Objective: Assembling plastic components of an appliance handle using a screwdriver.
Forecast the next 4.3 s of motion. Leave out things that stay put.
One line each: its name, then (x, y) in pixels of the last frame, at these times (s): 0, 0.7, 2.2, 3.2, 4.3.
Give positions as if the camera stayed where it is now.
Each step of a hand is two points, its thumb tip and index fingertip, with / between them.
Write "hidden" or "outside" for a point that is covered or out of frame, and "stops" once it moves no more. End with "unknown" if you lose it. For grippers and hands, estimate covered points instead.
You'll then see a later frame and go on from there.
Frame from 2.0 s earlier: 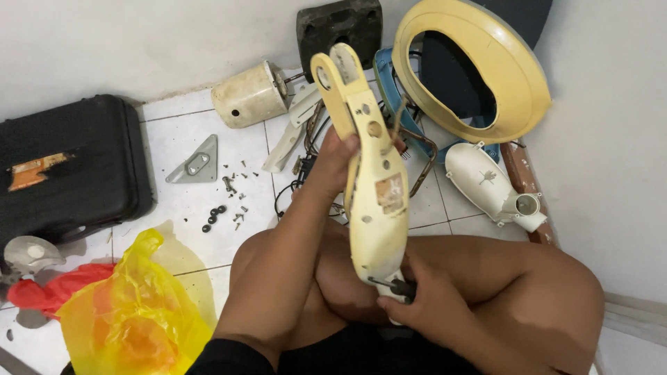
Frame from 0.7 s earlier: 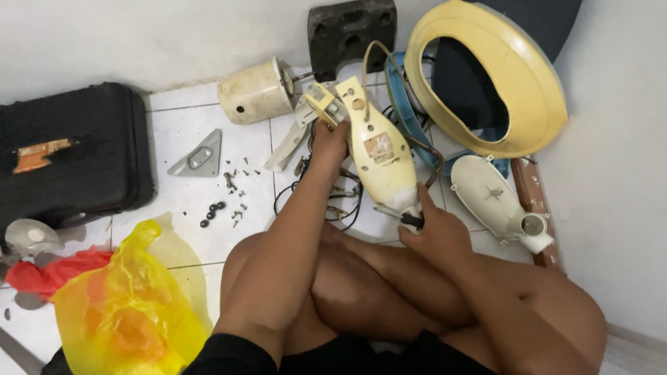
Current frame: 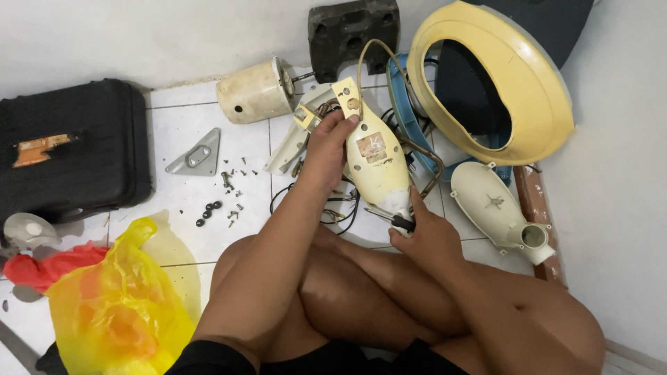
cream plastic housing half with label and cord: (375, 158) (376, 155) (404, 216) (401, 216) (352, 182)
black-handled screwdriver: (400, 222) (403, 220) (443, 239) (437, 237) (421, 169)
left hand: (353, 119)/(352, 113) (340, 110)/(354, 111) (408, 173)/(402, 159) (411, 177)/(404, 169) (348, 123)/(353, 119)
right hand: (392, 231)/(416, 190) (389, 237)/(406, 192) (411, 266)/(398, 252) (399, 247)/(388, 234) (432, 190)/(427, 167)

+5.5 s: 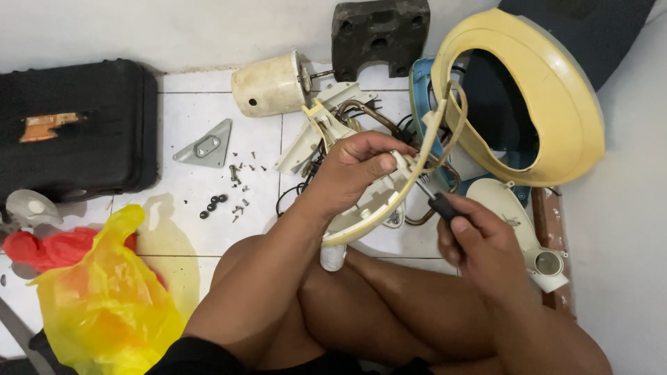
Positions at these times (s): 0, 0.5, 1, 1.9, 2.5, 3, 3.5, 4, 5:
cream plastic housing half with label and cord: (391, 200) (402, 223) (399, 209) (398, 208) (431, 254) (404, 214) (389, 209) (390, 210) (402, 218)
black-handled screwdriver: (441, 204) (462, 207) (446, 210) (457, 212) (458, 214) (458, 215) (454, 204) (450, 203) (457, 216)
left hand: (394, 162)/(403, 144) (421, 197)/(422, 168) (404, 173)/(415, 159) (402, 170)/(410, 159) (451, 237)/(448, 212) (408, 170)/(413, 153) (390, 153)/(395, 154) (398, 157)/(392, 148) (410, 175)/(406, 164)
right hand: (458, 221)/(446, 195) (450, 219)/(459, 195) (455, 229)/(449, 205) (457, 231)/(463, 205) (481, 226)/(479, 202) (452, 246)/(460, 203) (457, 230)/(476, 208) (464, 214)/(455, 210) (483, 214)/(453, 213)

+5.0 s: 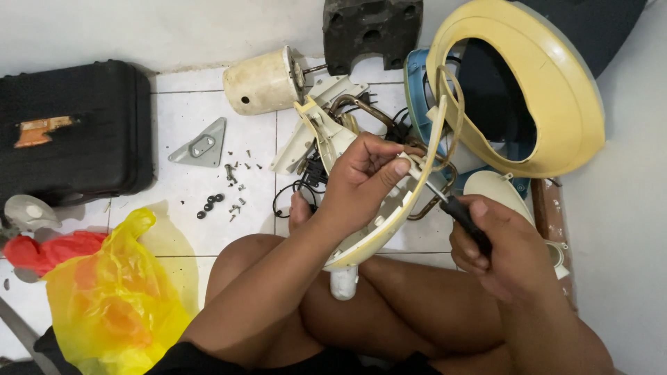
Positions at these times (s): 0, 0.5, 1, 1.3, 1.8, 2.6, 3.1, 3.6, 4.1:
cream plastic housing half with label and cord: (397, 214) (395, 214) (398, 215) (403, 215) (409, 218) (377, 204) (380, 213) (388, 215) (390, 214)
black-handled screwdriver: (455, 209) (453, 212) (455, 206) (459, 209) (455, 208) (482, 227) (484, 231) (456, 216) (458, 213)
left hand: (403, 169)/(400, 158) (407, 172)/(401, 156) (412, 177)/(406, 160) (415, 179)/(408, 161) (421, 182)/(413, 163) (386, 154)/(385, 143) (385, 162)/(391, 155) (391, 160)/(398, 161) (394, 162)/(398, 157)
right hand: (482, 206)/(451, 207) (447, 223)/(456, 202) (460, 222)/(456, 207) (447, 219)/(467, 203) (464, 219)/(457, 202) (488, 256)/(540, 237) (494, 276)/(547, 248) (458, 241)/(502, 228) (459, 236)/(503, 225)

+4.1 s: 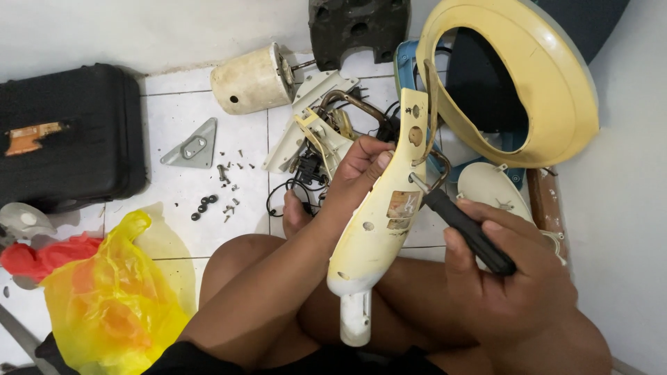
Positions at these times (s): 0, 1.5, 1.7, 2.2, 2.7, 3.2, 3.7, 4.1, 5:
cream plastic housing half with label and cord: (384, 214) (375, 203) (375, 203) (371, 207) (369, 209) (376, 213) (383, 227) (372, 243) (376, 245)
black-handled screwdriver: (450, 211) (450, 197) (444, 189) (443, 193) (435, 198) (448, 194) (451, 209) (449, 219) (450, 230)
left hand: (385, 160)/(390, 155) (382, 154)/(379, 145) (378, 156)/(370, 145) (378, 160)/(372, 146) (377, 156)/(370, 142) (387, 168)/(380, 151) (399, 181)/(403, 158) (409, 232)/(414, 150) (416, 208)/(435, 181)
right hand: (452, 234)/(496, 222) (460, 224)/(475, 204) (475, 202)/(461, 189) (459, 220)/(464, 194) (438, 220)/(447, 202) (481, 201)/(457, 191) (461, 233)/(455, 191) (456, 243)/(450, 207) (450, 240)/(455, 222)

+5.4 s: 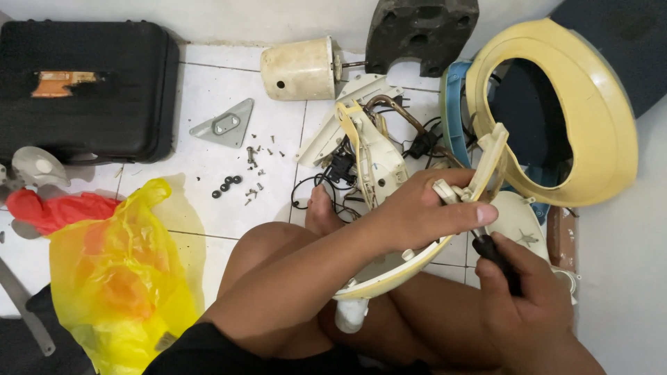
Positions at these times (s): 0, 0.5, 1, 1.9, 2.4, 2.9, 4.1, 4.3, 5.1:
cream plastic housing half with label and cord: (427, 248) (428, 254) (430, 264) (463, 283) (460, 288) (440, 279) (429, 262) stops
black-handled screwdriver: (488, 249) (492, 250) (510, 257) hidden hidden hidden (501, 253) (500, 254) (490, 255)
left hand: (481, 216)/(491, 200) (484, 226)/(488, 212) (493, 237)/(498, 213) (525, 261)/(473, 232) (519, 254)/(479, 228) (502, 247)/(480, 226) (449, 209)/(474, 206) stops
right hand: (485, 271)/(499, 243) (482, 259)/(501, 239) (491, 256)/(500, 240) (494, 347)/(496, 337) unknown

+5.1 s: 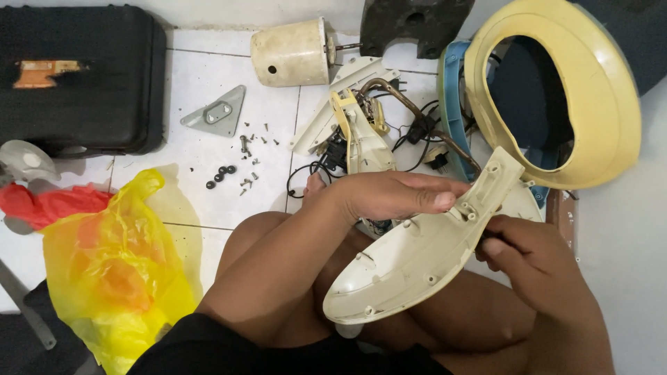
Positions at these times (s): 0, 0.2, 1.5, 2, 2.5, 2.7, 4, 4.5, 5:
cream plastic housing half with label and cord: (425, 251) (421, 251) (411, 240) (412, 228) (414, 232) (416, 236) (415, 241) stops
black-handled screwdriver: (486, 242) (488, 246) (481, 230) (471, 218) (478, 220) (482, 226) (480, 228) (480, 227) (475, 231)
left hand: (448, 198)/(469, 194) (447, 197)/(470, 198) (418, 190)/(467, 188) (425, 170)/(459, 178) (431, 179)/(468, 182) (432, 186)/(467, 188) (431, 192)/(463, 190) stops
right hand: (492, 246)/(473, 237) (494, 237)/(467, 241) (467, 243)/(468, 217) (478, 233)/(471, 206) (486, 231)/(473, 213) (474, 242)/(476, 223) (484, 241)/(473, 225) (478, 243)/(475, 224) (478, 239)/(464, 226)

